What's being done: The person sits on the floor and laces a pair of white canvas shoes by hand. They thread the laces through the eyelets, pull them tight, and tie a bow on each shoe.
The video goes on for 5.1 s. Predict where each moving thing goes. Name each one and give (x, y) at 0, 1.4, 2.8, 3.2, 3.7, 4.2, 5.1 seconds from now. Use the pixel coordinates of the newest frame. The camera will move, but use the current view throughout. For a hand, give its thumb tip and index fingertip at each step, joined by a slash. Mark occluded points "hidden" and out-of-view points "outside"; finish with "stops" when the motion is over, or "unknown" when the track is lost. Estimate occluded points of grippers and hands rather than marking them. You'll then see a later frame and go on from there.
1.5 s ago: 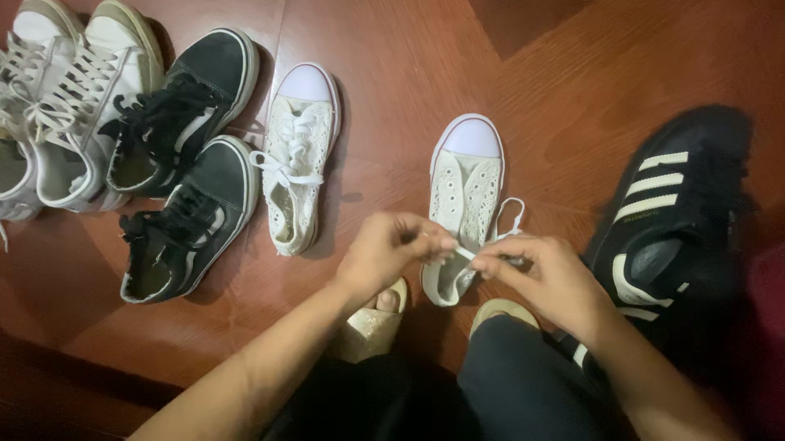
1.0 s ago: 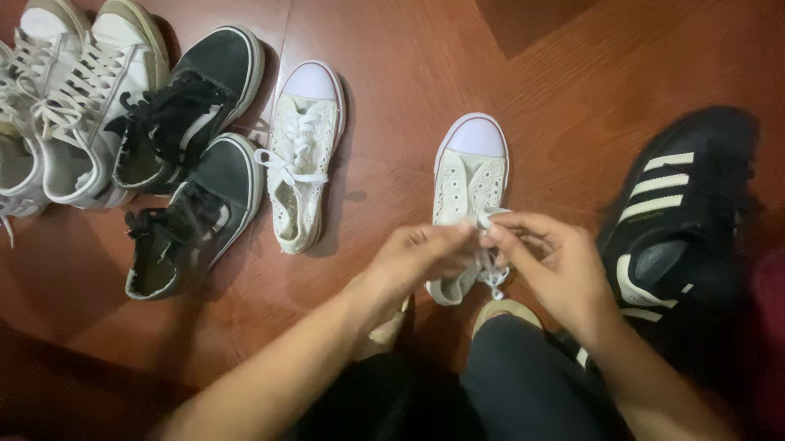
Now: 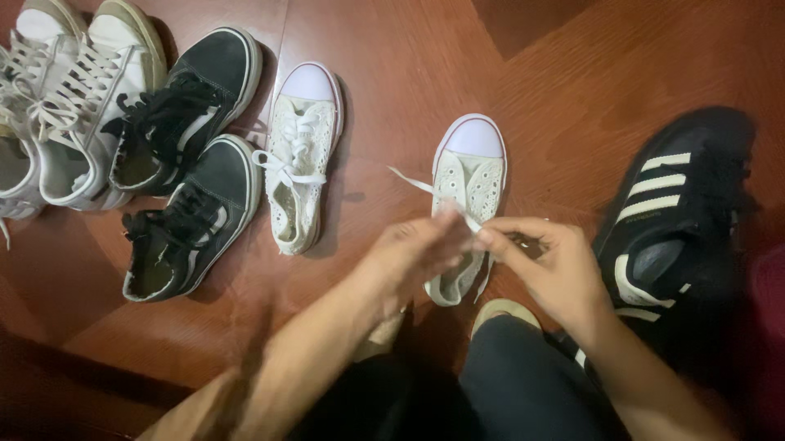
white shoelace: (476, 228) (462, 217) (488, 197) (472, 182) (476, 235) (481, 223) (496, 221)
left hand: (448, 207)/(466, 227) (378, 169)/(386, 184) (344, 149)/(364, 155) (268, 137)/(289, 132) (484, 244)/(487, 247) (428, 209)/(432, 223) (427, 194)/(450, 175)
right hand: (487, 238)/(478, 225) (493, 241)/(490, 233) (549, 214)/(540, 210) (617, 203)/(616, 196) (486, 273)/(477, 257) (527, 243)/(519, 240) (530, 225)/(527, 201)

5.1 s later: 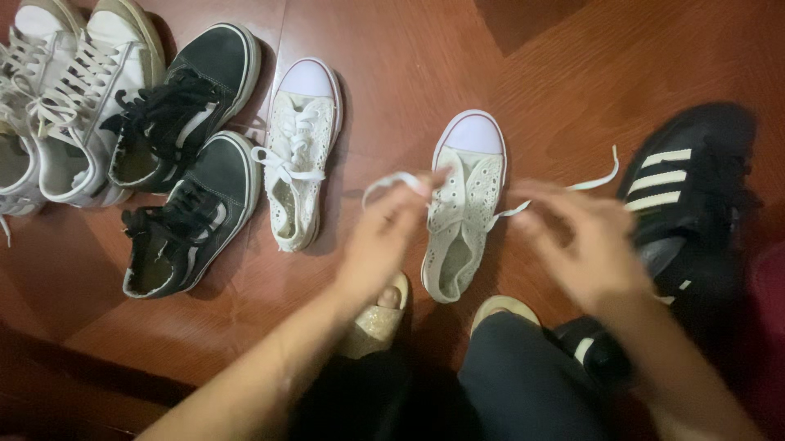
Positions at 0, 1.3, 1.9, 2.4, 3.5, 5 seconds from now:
white canvas shoe: (464, 205) (464, 205) (466, 205) (463, 229) (463, 247) (459, 244)
white shoelace: (493, 218) (525, 205) (549, 192) (544, 193) (552, 203) (551, 202)
left hand: (424, 192)/(447, 173) (433, 209)/(435, 205) (465, 256)/(439, 235) (443, 278)/(428, 269) (437, 223)/(436, 210) (430, 228)/(432, 216)
right hand: (527, 223)/(525, 199) (597, 196)/(609, 180) (518, 194)/(497, 188) (498, 217)/(493, 209) (459, 217)/(456, 217) (457, 218)/(453, 222)

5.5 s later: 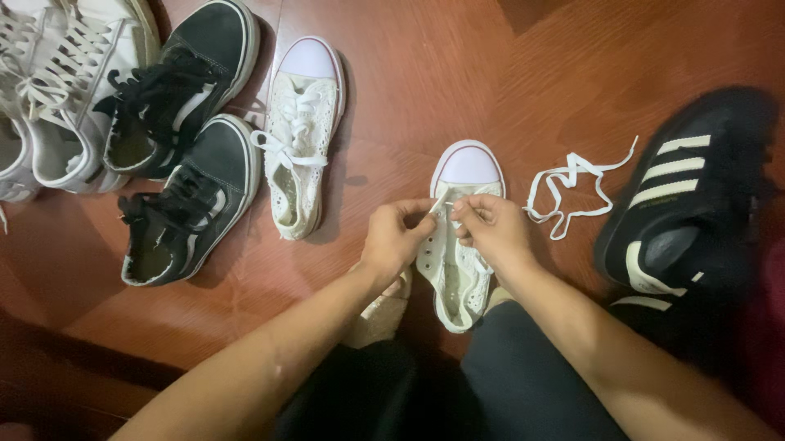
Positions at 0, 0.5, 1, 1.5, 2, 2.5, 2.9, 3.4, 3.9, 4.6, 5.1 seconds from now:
white shoelace: (557, 191) (556, 192) (549, 193) (466, 201) (479, 203) (473, 200) (467, 198) (467, 198) (469, 199) (470, 199) (470, 192)
left hand: (433, 218)/(435, 205) (435, 205)/(435, 203) (380, 160)/(386, 164) (196, 92)/(205, 95) (420, 178)/(406, 154) (440, 200)/(424, 203) (418, 186)/(414, 201) (300, 124)/(305, 141) (416, 183)/(414, 166) (443, 196)/(437, 185) (443, 195)/(439, 198)
right hand: (457, 205)/(452, 209) (453, 206)/(449, 204) (455, 204)/(451, 203) (508, 196)/(509, 185) (488, 210)/(490, 201) (460, 210)/(462, 203) (477, 192)/(484, 208) (496, 195)/(501, 201) (478, 199)/(476, 200) (516, 198)/(512, 198) (502, 199)/(498, 195)

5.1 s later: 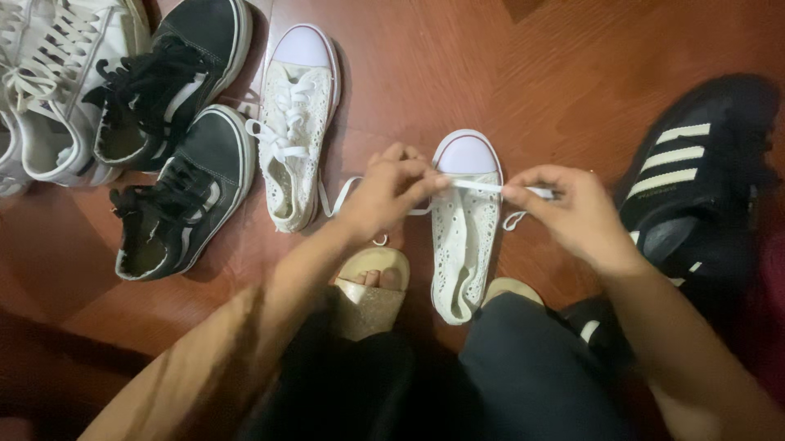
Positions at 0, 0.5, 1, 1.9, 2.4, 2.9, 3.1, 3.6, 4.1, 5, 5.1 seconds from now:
white shoelace: (472, 185) (473, 200) (439, 181) (440, 180) (458, 205) (365, 190) (363, 191) (360, 191) (367, 194) stops
left hand: (445, 188)/(441, 190) (467, 206)/(452, 202) (375, 172)/(370, 170) (382, 171)/(373, 179) (446, 217)/(448, 163) (448, 205)/(449, 196) (450, 200)/(452, 187) (452, 192)/(448, 188) (474, 195)/(465, 196) (472, 200)/(472, 204) (475, 201)/(473, 195)
right hand: (506, 192)/(501, 188) (482, 205)/(481, 205) (530, 184)/(528, 188) (512, 194)/(518, 194) (489, 209)/(481, 201) (511, 204)/(477, 178) (504, 213)/(464, 183) (479, 208)/(490, 197) (494, 205)/(493, 194) (491, 196)/(488, 192) (499, 193)/(494, 188)

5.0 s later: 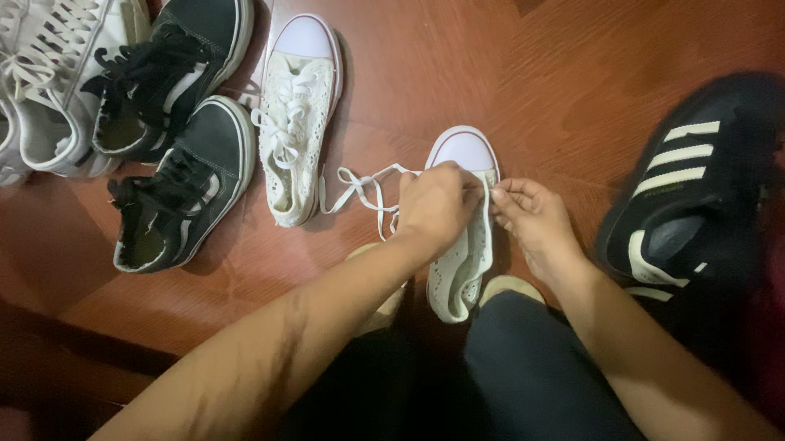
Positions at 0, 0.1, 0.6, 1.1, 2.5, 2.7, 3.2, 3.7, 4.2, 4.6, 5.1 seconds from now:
white shoelace: (368, 189) (368, 188) (506, 188) (472, 183) (546, 180) (524, 183) (485, 185) (487, 197) (491, 189) (490, 228) (499, 237)
left hand: (474, 194)/(474, 198) (477, 195)/(475, 189) (418, 172)/(396, 149) (453, 249)/(445, 144) (433, 247)/(457, 150) (453, 206)/(429, 167) (452, 192)/(426, 196) (441, 186)/(425, 205) (440, 179)/(425, 188) (400, 200)/(385, 231) (443, 199)/(434, 235)
right hand: (493, 190)/(491, 187) (502, 187)/(497, 183) (765, 143)/(742, 147) (488, 184)/(497, 165) outside/(778, 161) (647, 150)/(720, 111) (479, 187)/(495, 190) (496, 188)/(491, 203) (507, 178)/(515, 184) (549, 215)/(551, 250) (574, 230)/(548, 256)

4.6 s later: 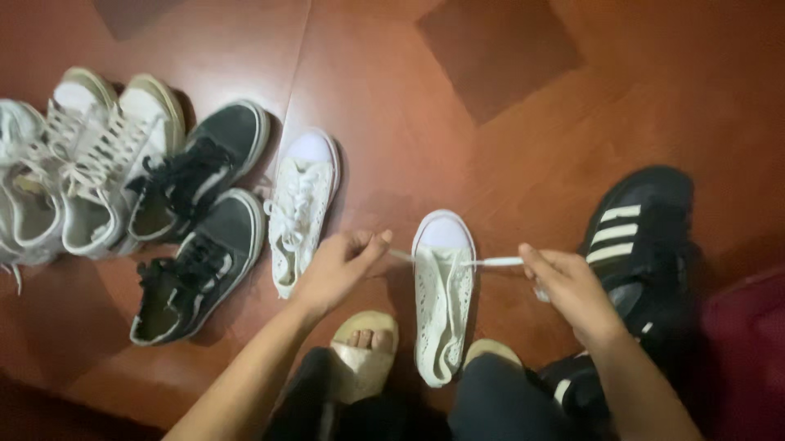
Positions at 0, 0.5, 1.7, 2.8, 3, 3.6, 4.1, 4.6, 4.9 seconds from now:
white canvas shoe: (444, 296) (444, 296) (444, 296) (444, 296) (444, 296) (444, 296) (444, 296) (435, 277) (434, 267)
white shoelace: (472, 262) (475, 271) (496, 315) (528, 330) (527, 315) (466, 265) (457, 233) (469, 204) (467, 192)
left hand: (388, 239)/(375, 267) (422, 240)/(417, 272) (471, 291)/(479, 258) (497, 350)/(501, 316) (498, 357)/(498, 350) (415, 217)/(417, 192) (394, 260)/(384, 253) (423, 247)/(404, 240) (419, 240)/(407, 226)
right hand: (526, 249)/(531, 281) (543, 264)/(523, 288) (567, 309)/(569, 284) (591, 370)/(586, 325) (599, 389)/(570, 334) (573, 247)/(576, 230) (491, 268)/(531, 214) (425, 271)/(409, 221) (426, 256)/(416, 213)

